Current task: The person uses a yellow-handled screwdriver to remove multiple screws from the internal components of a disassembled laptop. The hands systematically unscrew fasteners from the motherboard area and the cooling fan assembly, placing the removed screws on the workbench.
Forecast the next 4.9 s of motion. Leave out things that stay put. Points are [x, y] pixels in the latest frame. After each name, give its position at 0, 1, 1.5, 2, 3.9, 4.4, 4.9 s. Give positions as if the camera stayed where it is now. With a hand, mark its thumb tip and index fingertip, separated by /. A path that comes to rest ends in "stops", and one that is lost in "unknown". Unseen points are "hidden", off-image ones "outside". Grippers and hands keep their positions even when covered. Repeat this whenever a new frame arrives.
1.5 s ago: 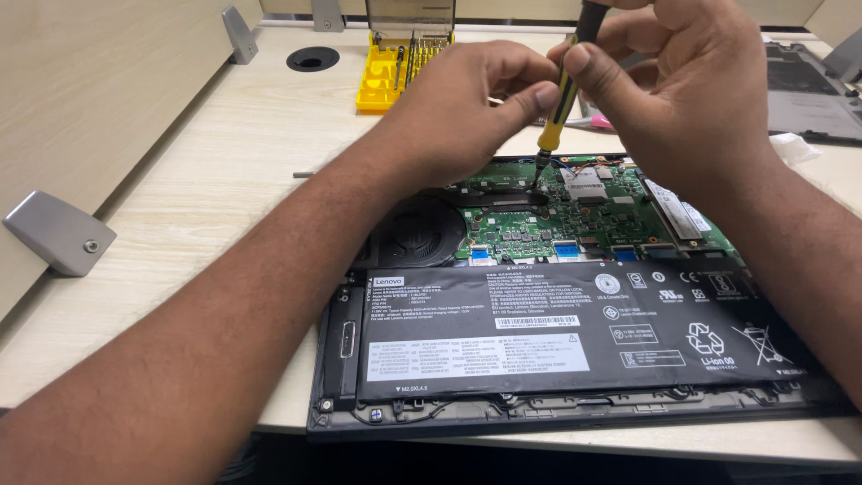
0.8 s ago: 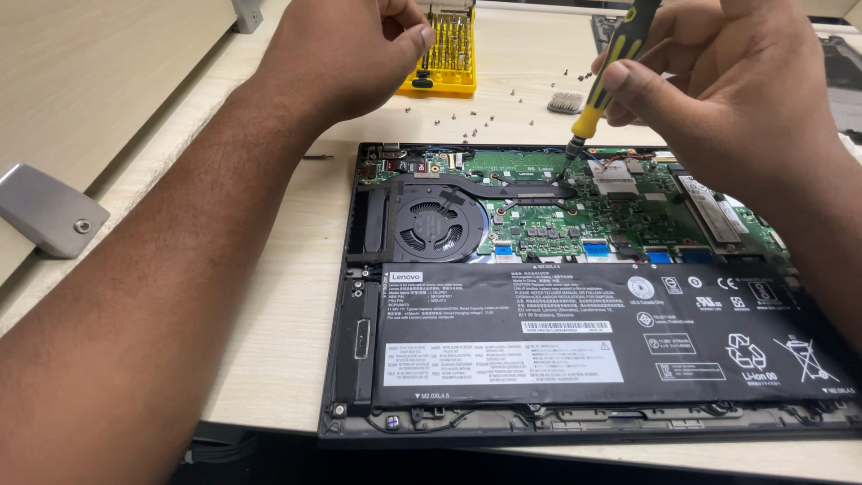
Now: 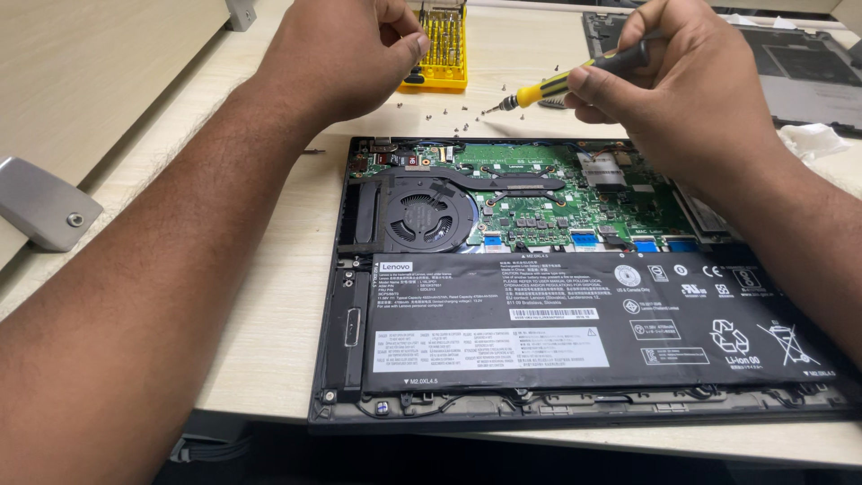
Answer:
yellow and black screwdriver: [571, 81] [576, 49] [594, 32] [590, 3] hidden [641, 12] [616, 4]
tiny metal screw: hidden [479, 74] [493, 55] [513, 3] [581, 67] [579, 74] [547, 86]
left hand: [416, 43]/[406, 41] [458, 73]/[457, 59] [478, 55]/[469, 49] [498, 13]/[498, 33] [573, 72]/[561, 100] [576, 91]/[571, 96] [438, 2]/[430, 23]
right hand: [582, 70]/[620, 49] [611, 36]/[644, 21] [629, 13]/[629, 9] outside/[652, 5] unknown

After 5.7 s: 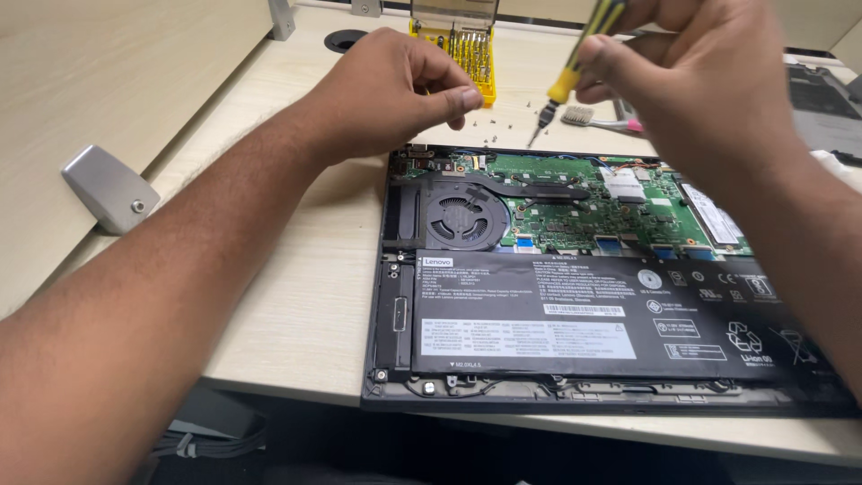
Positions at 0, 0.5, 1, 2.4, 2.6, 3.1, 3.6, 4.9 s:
yellow and black screwdriver: [579, 57] [770, 123] [785, 140] [784, 223] [785, 226] [786, 222] [730, 104] [688, 91]
tiny metal screw: [529, 147] [691, 223] [693, 231] [695, 283] [698, 287] [693, 282] [653, 171] hidden
left hand: [474, 101]/[465, 111] [513, 152]/[504, 148] [512, 157]/[504, 154] [508, 150]/[501, 150] [510, 150]/[504, 145] [510, 157]/[506, 151] [601, 161]/[592, 134] [601, 154]/[611, 150]
right hand: [590, 47]/[602, 27] [771, 134]/[786, 95] [789, 147]/[829, 101] [703, 138]/[712, 148] [698, 137]/[706, 149] [705, 123]/[711, 139] [752, 79]/[732, 99] [704, 75]/[687, 100]

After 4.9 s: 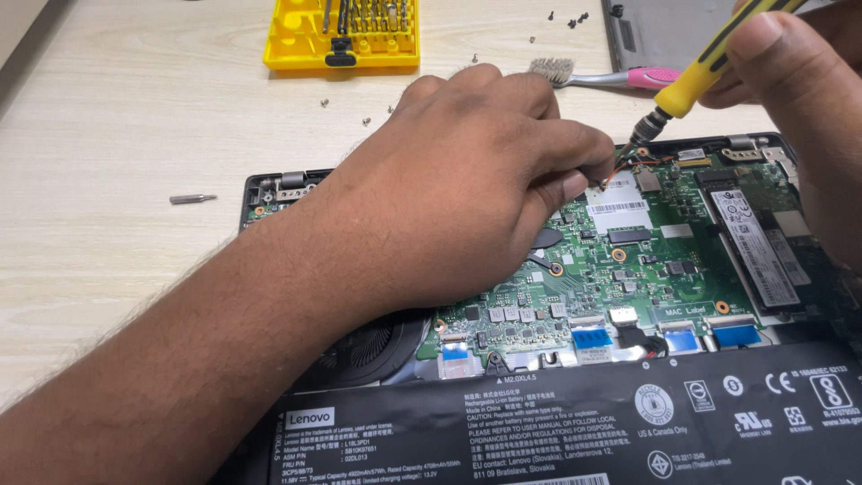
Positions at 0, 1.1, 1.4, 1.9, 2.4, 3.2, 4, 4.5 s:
yellow and black screwdriver: [714, 61] [740, 41] [742, 40] [720, 49] [718, 52] [728, 46] [738, 43] [750, 40]
left hand: [574, 187]/[592, 164] [593, 195]/[585, 178] [596, 194]/[588, 169] [596, 194]/[596, 170] [581, 202]/[586, 164] [569, 155]/[559, 153] [580, 153]/[586, 128] [586, 156]/[570, 140]
right hand: [745, 47]/[712, 62] [777, 17]/[760, 41] [781, 15]/[765, 32] [736, 48]/[718, 77] [728, 49]/[713, 61] [759, 35]/[749, 37] [760, 39]/[734, 62] [796, 21]/[771, 16]

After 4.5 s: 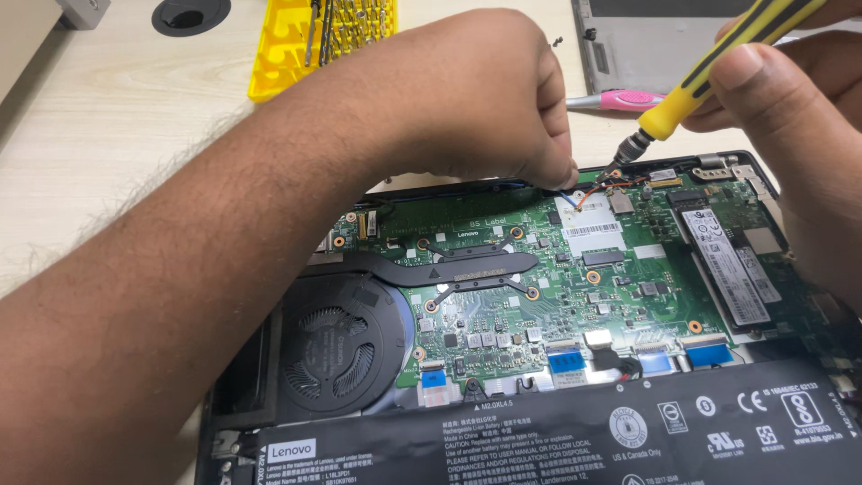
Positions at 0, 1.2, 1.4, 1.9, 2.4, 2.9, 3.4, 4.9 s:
yellow and black screwdriver: [703, 78] [649, 53] [641, 65] [643, 70] [638, 72] [635, 73] [628, 75] [627, 66]
tiny metal screw: hidden [560, 159] [553, 173] [551, 182] [549, 184] [548, 186] [548, 188] hidden
left hand: [555, 185]/[539, 169] [414, 149]/[410, 143] [416, 181]/[416, 171] [416, 204]/[418, 193] [419, 202]/[418, 194] [418, 202]/[418, 192] [420, 201]/[420, 192] [607, 94]/[621, 95]
right hand: [742, 63]/[723, 55] [660, 21]/[657, 4] [657, 49]/[675, 18] [650, 57]/[685, 11] [645, 62]/[682, 15] [641, 73]/[674, 21] [629, 70]/[651, 42] outside

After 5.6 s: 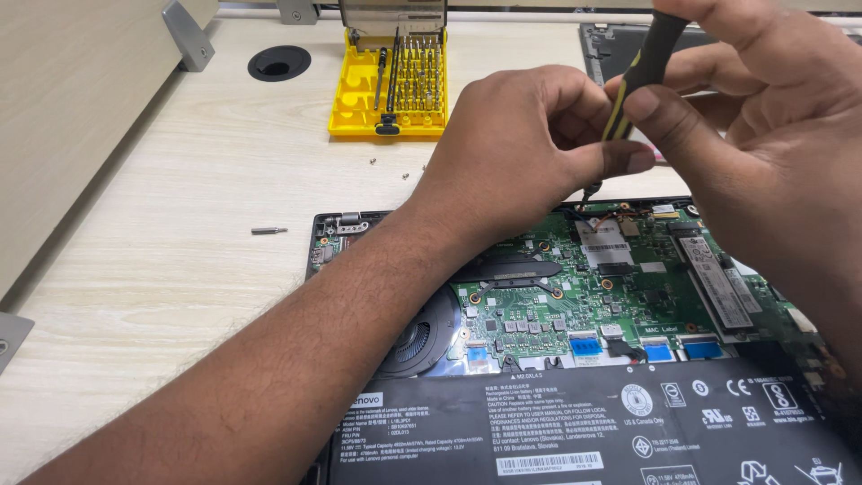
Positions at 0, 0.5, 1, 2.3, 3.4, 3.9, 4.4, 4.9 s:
left hand: [643, 153]/[609, 140] [646, 165]/[603, 147] [637, 154]/[622, 127] [638, 171]/[616, 148] [626, 135]/[643, 146] [650, 162]/[614, 138] [657, 157]/[631, 130] [633, 130]/[640, 129]
right hand: [637, 93]/[646, 5] [669, 68]/[655, 16] [670, 58]/outside [674, 55]/outside [697, 42]/[660, 37] [685, 36]/[648, 41] [692, 42]/[653, 46] [691, 41]/[655, 45]

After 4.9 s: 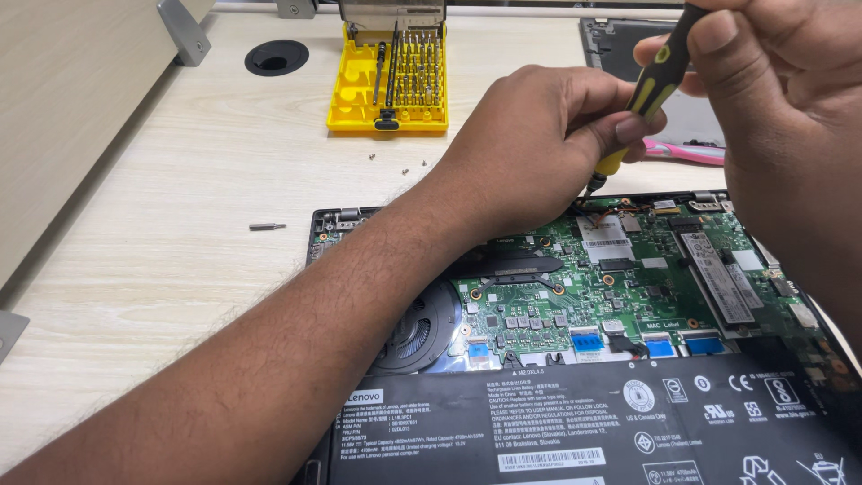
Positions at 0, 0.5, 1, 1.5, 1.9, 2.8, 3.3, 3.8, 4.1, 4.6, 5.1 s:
yellow and black screwdriver: [642, 102] [645, 102] [653, 96] [654, 92] [648, 97] [646, 102] [647, 103] [633, 136] [626, 135] [609, 136] [571, 168]
left hand: [639, 124]/[646, 123] [657, 153]/[623, 133] [676, 145]/[651, 123] [640, 128]/[644, 129] [670, 152]/[627, 130] [661, 158]/[617, 135] [644, 142]/[645, 129] [443, 58]/[427, 66] [446, 118]/[441, 115] [413, 145]/[408, 128] [419, 189]/[417, 165]
right hand: [700, 31]/[662, 37] [703, 34]/[664, 24] [710, 25]/outside [717, 15]/[678, 6] [707, 27]/outside [692, 26]/[663, 9] [700, 28]/[671, 30] [656, 116]/[673, 119] [649, 136]/[690, 106] [645, 124]/[692, 92] [597, 170]/[650, 137]

